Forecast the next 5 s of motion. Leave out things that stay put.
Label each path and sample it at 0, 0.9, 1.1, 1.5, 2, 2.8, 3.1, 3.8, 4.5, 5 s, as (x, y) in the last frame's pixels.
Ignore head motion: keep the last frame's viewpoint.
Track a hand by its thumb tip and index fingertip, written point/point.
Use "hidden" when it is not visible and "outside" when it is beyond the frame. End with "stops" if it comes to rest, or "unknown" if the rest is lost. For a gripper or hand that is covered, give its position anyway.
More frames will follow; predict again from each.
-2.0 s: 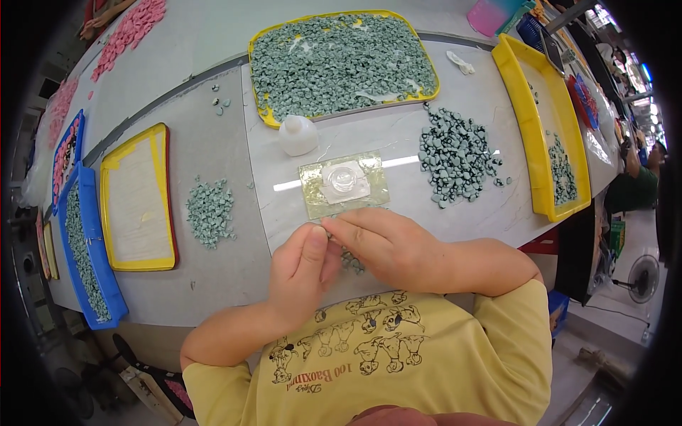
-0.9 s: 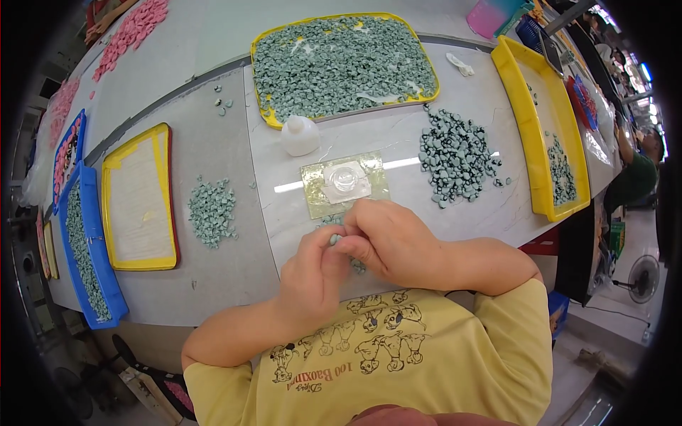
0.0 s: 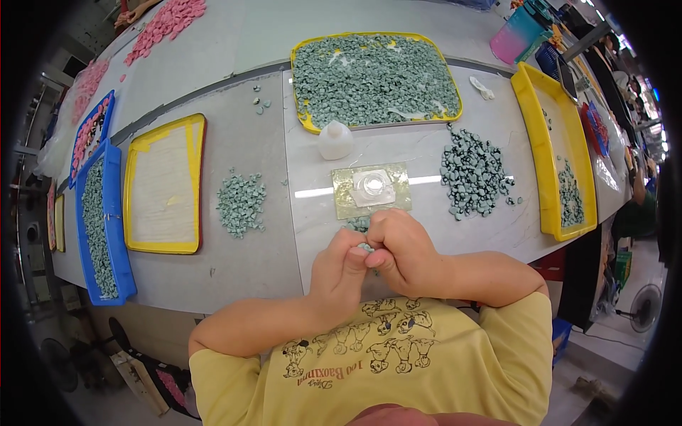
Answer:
small green plastic piece: (365, 247) (430, 270) (441, 274) (406, 232) (363, 224) (394, 212) (405, 219) (431, 238) (433, 243) (415, 237)
left hand: (357, 253)/(368, 248) (422, 257)/(418, 257) (434, 268)/(427, 275) (383, 214)/(390, 252) (346, 205)/(356, 242) (389, 225)/(390, 203) (399, 233)/(402, 207) (428, 247)/(428, 232) (429, 254)/(428, 238) (410, 245)/(407, 232)
right hand: (365, 257)/(372, 246) (428, 247)/(427, 250) (432, 241)/(430, 251) (421, 224)/(412, 212) (375, 229)/(372, 214) (408, 212)/(409, 209) (412, 220)/(414, 218) (444, 236)/(446, 239) (441, 246)/(442, 238) (428, 245)/(425, 226)

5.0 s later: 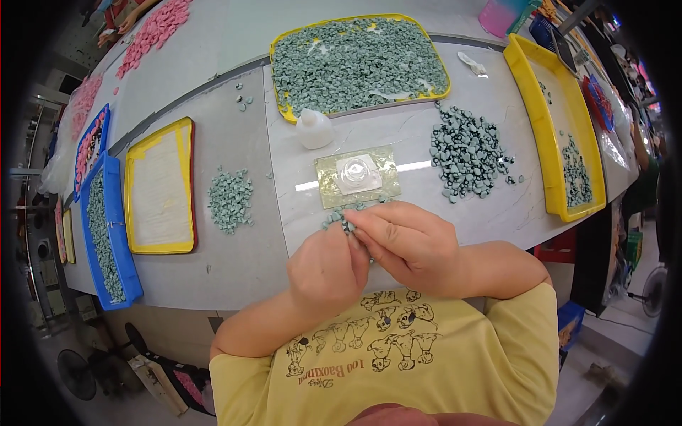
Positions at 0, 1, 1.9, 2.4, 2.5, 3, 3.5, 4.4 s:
small green plastic piece: (348, 227) (342, 229) (346, 216) (345, 214) (346, 213) (348, 213) (333, 210) (327, 210)
left hand: (349, 235)/(341, 221) (338, 235)/(335, 217) (340, 227)/(334, 206) (339, 222)/(339, 201) (340, 222)/(340, 200) (329, 199)/(350, 229) (316, 199)/(337, 224) (312, 201)/(334, 223)
right hand: (365, 235)/(349, 214) (360, 235)/(339, 215) (352, 225)/(352, 218) (358, 217)/(355, 205) (363, 216)/(357, 202) (373, 212)/(349, 201) (359, 231)/(331, 197) (352, 224)/(323, 200)

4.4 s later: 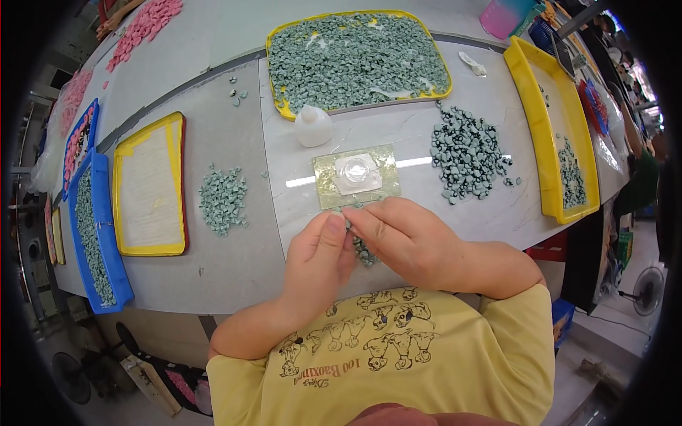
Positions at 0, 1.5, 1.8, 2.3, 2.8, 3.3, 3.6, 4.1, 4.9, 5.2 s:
small green plastic piece: (348, 224) (372, 237) (372, 232) (381, 246) (357, 259) (365, 246) (369, 239) (376, 227) (375, 235) (379, 230)
left hand: (330, 213)/(354, 237) (349, 219)/(370, 259) (374, 243)/(373, 238) (372, 241)/(382, 259) (349, 266)/(356, 274) (358, 270)/(358, 280) (378, 254)/(379, 266) (350, 207)/(369, 249) (362, 222)/(380, 246) (367, 218)/(386, 240)
right hand: (374, 238)/(347, 214) (392, 245)/(386, 226) (389, 245)/(387, 226) (396, 251)/(397, 242) (361, 270)/(375, 267) (372, 264)/(379, 267) (400, 247)/(404, 254) (400, 247)/(387, 220) (385, 231)/(394, 230) (387, 226)/(399, 225)

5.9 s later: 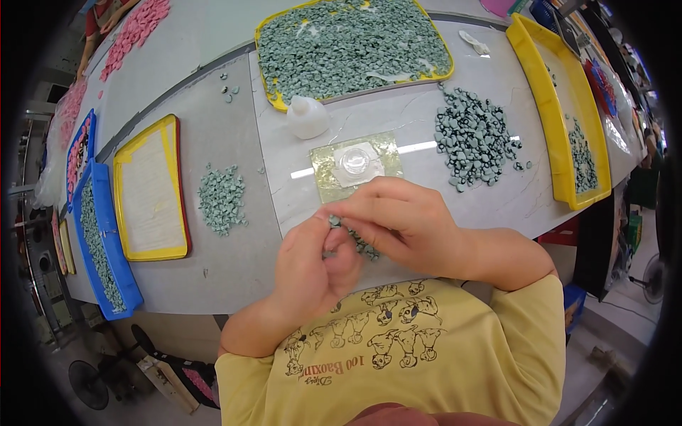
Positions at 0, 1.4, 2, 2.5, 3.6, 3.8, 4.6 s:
small green plastic piece: (335, 222) (352, 231) (353, 233) (357, 228) hidden hidden (197, 97)
left hand: (317, 208)/(322, 256) (302, 213)/(324, 246) (313, 222)/(347, 214) (334, 232)/(361, 228) (171, 111)/(167, 126) (127, 125)/(136, 130) (215, 191)/(235, 191)
right hand: (355, 223)/(335, 209) (345, 226)/(321, 208) (353, 225)/(336, 205) (353, 236)/(338, 219) (427, 342)/(403, 303) (424, 293)/(402, 267) (397, 161)/(387, 149)

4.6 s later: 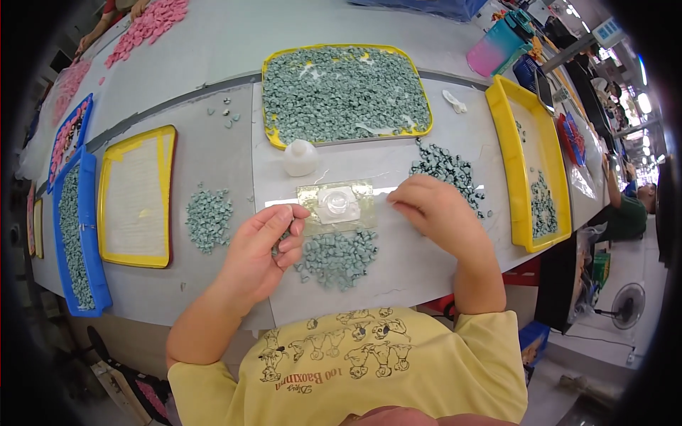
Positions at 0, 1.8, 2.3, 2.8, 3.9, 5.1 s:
small green and black plastic piece: hidden hidden hidden outside hidden (320, 386)
right hand: (402, 207)/(397, 199) (352, 206)/(350, 197) (319, 258)/(325, 241) outside (158, 415)/(157, 407) (324, 379)/(317, 381)

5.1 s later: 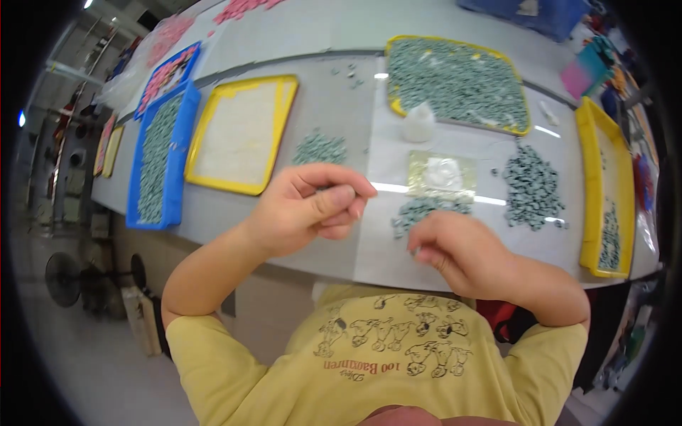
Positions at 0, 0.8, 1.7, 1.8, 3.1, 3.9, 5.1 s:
small green and black plastic piece: (416, 252) (485, 104) (445, 103) (444, 104) (448, 118) (434, 122) hidden
small green plastic piece: hidden hidden (431, 111) (430, 111) (436, 114) (431, 116) (439, 123)
left hand: (340, 189)/(364, 186) (454, 98)/(461, 100) (423, 108)/(427, 112) (422, 108)/(427, 112) (432, 110)/(430, 126) (425, 111)/(428, 127) (436, 122)/(432, 138)
right hand: (422, 247)/(418, 238) (500, 121)/(490, 105) (459, 116)/(452, 101) (458, 116)/(451, 101) (453, 126)/(452, 112) (439, 136)/(435, 119) (453, 129)/(451, 112)

